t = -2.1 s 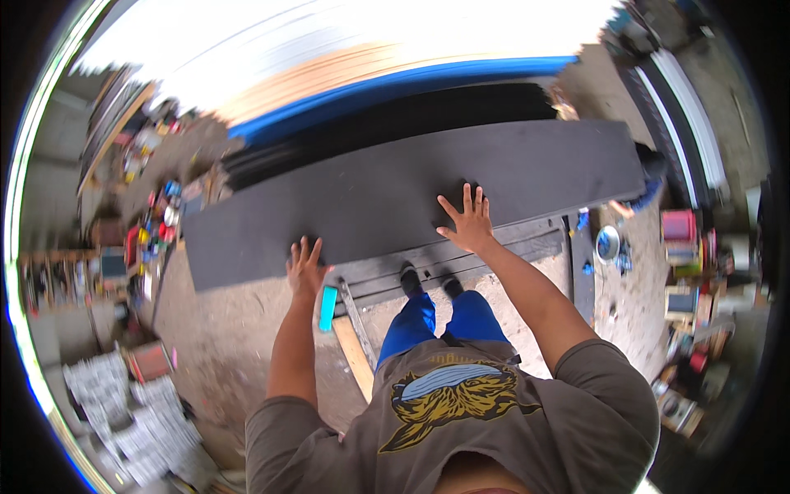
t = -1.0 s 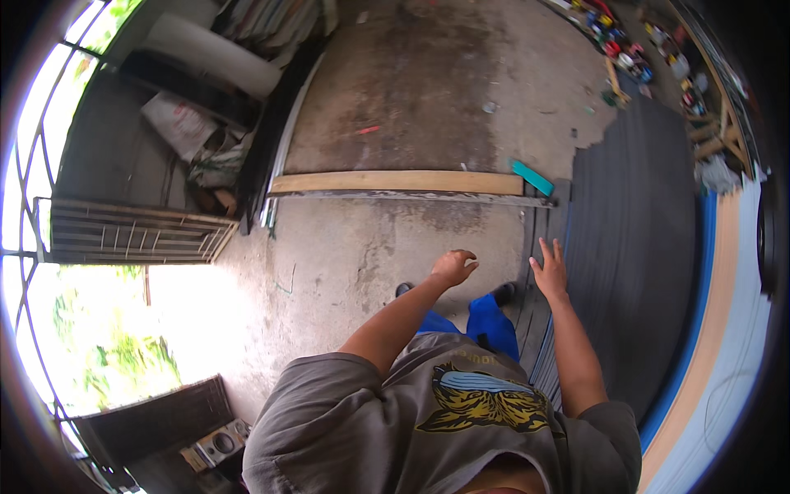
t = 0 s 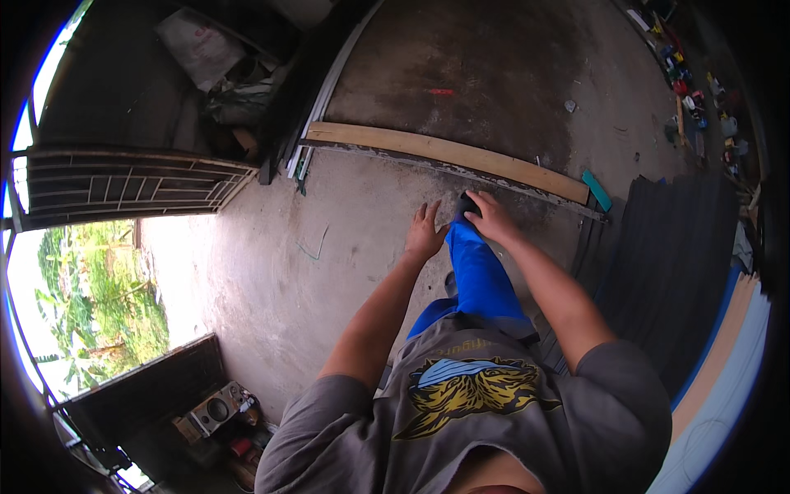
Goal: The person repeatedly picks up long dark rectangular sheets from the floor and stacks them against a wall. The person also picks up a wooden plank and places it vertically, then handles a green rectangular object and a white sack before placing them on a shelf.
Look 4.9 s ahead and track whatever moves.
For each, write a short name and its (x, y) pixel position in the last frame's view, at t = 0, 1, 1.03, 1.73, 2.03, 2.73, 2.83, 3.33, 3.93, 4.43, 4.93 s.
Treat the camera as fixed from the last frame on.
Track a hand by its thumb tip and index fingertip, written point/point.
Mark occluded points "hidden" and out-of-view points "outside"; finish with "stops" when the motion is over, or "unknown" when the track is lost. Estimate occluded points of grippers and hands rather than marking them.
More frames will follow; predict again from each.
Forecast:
long dark metal bar with peeling paint: (451, 169) (451, 169) (451, 169) (460, 169) (482, 139) outside outside outside outside outside outside
left hand: (448, 227)/(436, 200) (439, 191)/(438, 174) (439, 191)/(439, 174) (446, 180)/(439, 168) (449, 161)/(441, 152) (349, 54)/(329, 54) (334, 43)/(315, 44) (276, 19)/(265, 25) outside outside outside
right hand: (468, 215)/(470, 190) (474, 181)/(484, 197) (477, 181)/(485, 199) (487, 178)/(498, 193) (501, 145)/(523, 156) outside outside outside outside outside outside

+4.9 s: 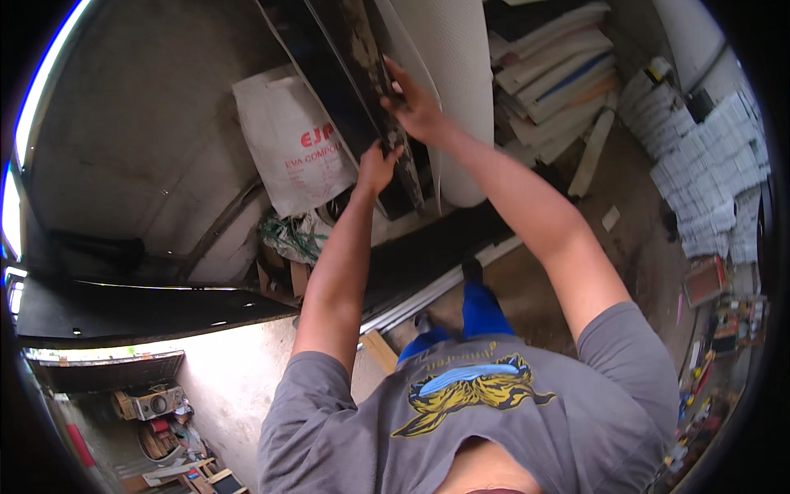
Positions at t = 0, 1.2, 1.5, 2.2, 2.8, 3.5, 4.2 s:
long dark metal bar with peeling paint: (367, 62) (308, 39) (307, 41) (307, 42) (307, 43) (351, 81) (351, 81)
left hand: (402, 147)/(386, 141) (361, 99)/(353, 111) (361, 100)/(354, 112) (358, 98)/(352, 111) (361, 102)/(347, 109) (419, 153)/(423, 157) (531, 352)/(528, 353)
right hand: (383, 102)/(384, 56) (334, 49)/(330, 25) (334, 51)/(330, 25) (332, 50)/(328, 24) (331, 54)/(327, 30) (427, 153)/(431, 139) (532, 354)/(545, 354)

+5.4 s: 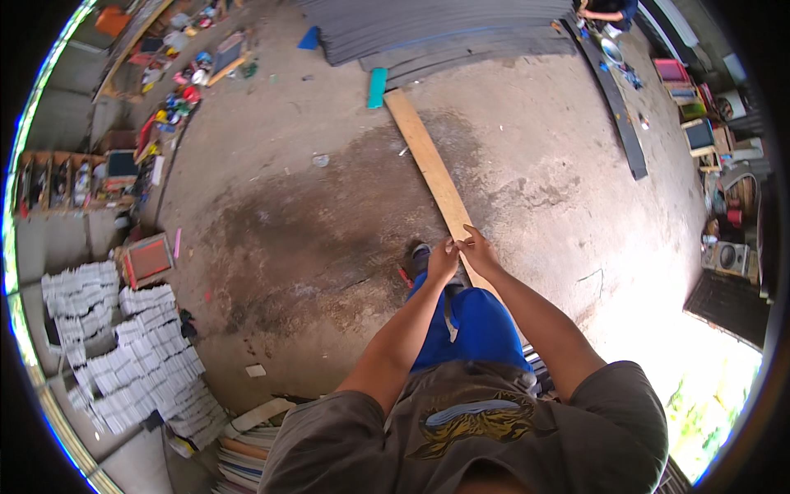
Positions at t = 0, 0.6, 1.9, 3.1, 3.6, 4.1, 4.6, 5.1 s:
long wooden plank: (447, 198) (447, 198) (511, 98) (716, 419) hidden hidden hidden outside
left hand: (456, 244)/(450, 238) (441, 229)/(435, 233) (505, 203)/(497, 208) (620, 365)/(619, 367) (596, 450)/(596, 451) outside outside outside
right hand: (457, 243)/(465, 226) (455, 234)/(470, 222) (525, 234)/(534, 225) (607, 395)/(608, 413) (569, 473)/(568, 487) outside outside outside

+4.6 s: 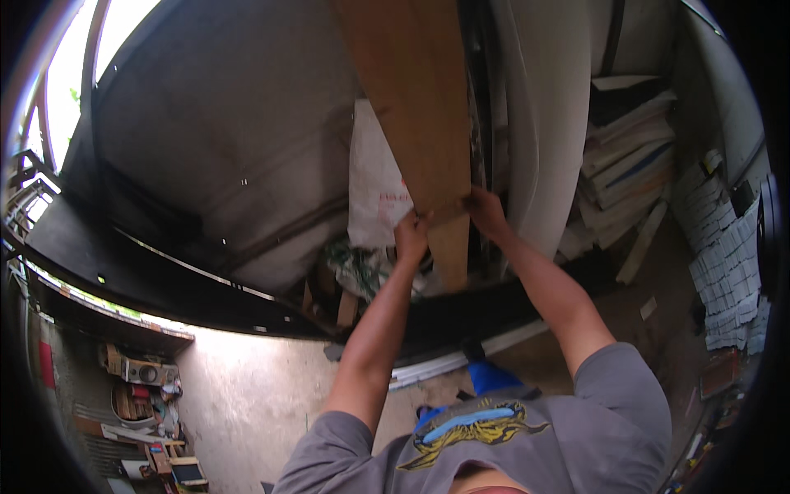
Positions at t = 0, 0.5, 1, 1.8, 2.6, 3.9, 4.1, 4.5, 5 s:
long wooden plank: (420, 105) (422, 83) (396, 80) (400, 82) (360, 149) stops
red utility knife: hidden hidden hidden hidden (519, 436) (519, 436) (519, 436) (522, 430) (530, 475)
left hand: (431, 213)/(422, 209) (437, 196)/(429, 197) (424, 187)/(411, 180) (435, 182)/(407, 173) (501, 282)/(501, 285) (517, 421)/(513, 416) (517, 420)/(514, 416) (514, 421)/(507, 418) (524, 474)/(515, 474)
right hand: (460, 203)/(460, 190) (460, 190)/(461, 181) (443, 175)/(452, 173) (433, 173)/(450, 161) (504, 269)/(517, 268) (506, 422)/(512, 427) (507, 420)/(511, 425) (508, 427)/(509, 429) (518, 479)/(518, 482)

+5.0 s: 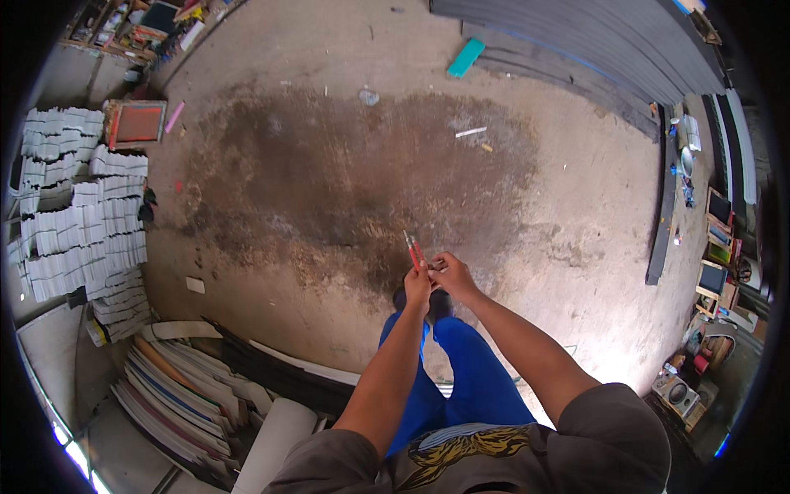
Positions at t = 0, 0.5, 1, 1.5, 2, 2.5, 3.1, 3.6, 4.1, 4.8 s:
red utility knife: (415, 253) (420, 160) (421, 80) (433, 68) (412, 69) hidden hidden hidden hidden hidden
green rectangular foam piece: (465, 57) (465, 57) (465, 57) (465, 57) (443, 58) (384, 11) (234, 15) (158, 56) (123, 55) (109, 47)
left hand: (421, 260)/(431, 265) (427, 169)/(437, 179) (426, 89)/(433, 100) (434, 76)/(437, 84) (415, 75)/(422, 86) (385, 26)/(399, 40) (240, 27)/(270, 37) (161, 59)/(189, 61) (135, 57)/(152, 58) (121, 47)/(132, 48)
right hand: (431, 271)/(434, 260) (437, 172)/(441, 171) (428, 88)/(438, 90) (449, 84)/(468, 85) (444, 77)/(446, 81) (396, 26)/(393, 35) (240, 15)/(246, 27) (164, 56)/(175, 64) (129, 53)/(135, 58) (116, 44)/(120, 45)

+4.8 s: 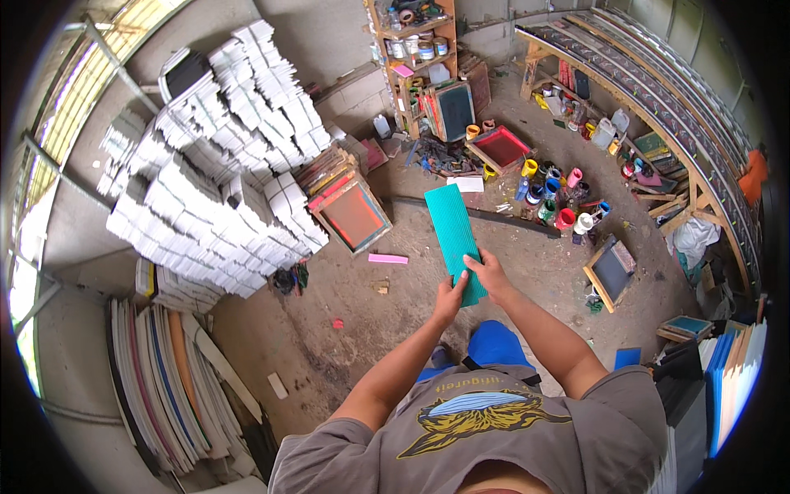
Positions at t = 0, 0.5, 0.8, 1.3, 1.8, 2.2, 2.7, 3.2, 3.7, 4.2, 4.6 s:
red utility knife: hidden (444, 142) (413, 118) (399, 96) (408, 85) (405, 71) (404, 75) (402, 65) (402, 65) (402, 65) hidden
green rectangular foam piece: (457, 243) (415, 151) (401, 116) (391, 91) (403, 83) (400, 69) stops
left hand: (466, 273)/(466, 275) (427, 174)/(430, 182) (420, 136)/(422, 142) (406, 105)/(408, 112) (412, 106)/(407, 107) (411, 89)/(406, 90) (410, 87)/(406, 90) (406, 89)/(404, 91) (423, 133)/(425, 139) (441, 214)/(438, 211) (436, 228)/(439, 216)
right hand: (466, 256)/(464, 254) (446, 154)/(447, 142) (423, 134)/(423, 123) (413, 109)/(414, 104) (419, 95)/(422, 94) (414, 78)/(417, 79) (409, 83)/(415, 81) (407, 83)/(412, 74) (426, 132)/(435, 126) (454, 215)/(463, 206) (471, 230)/(472, 222)

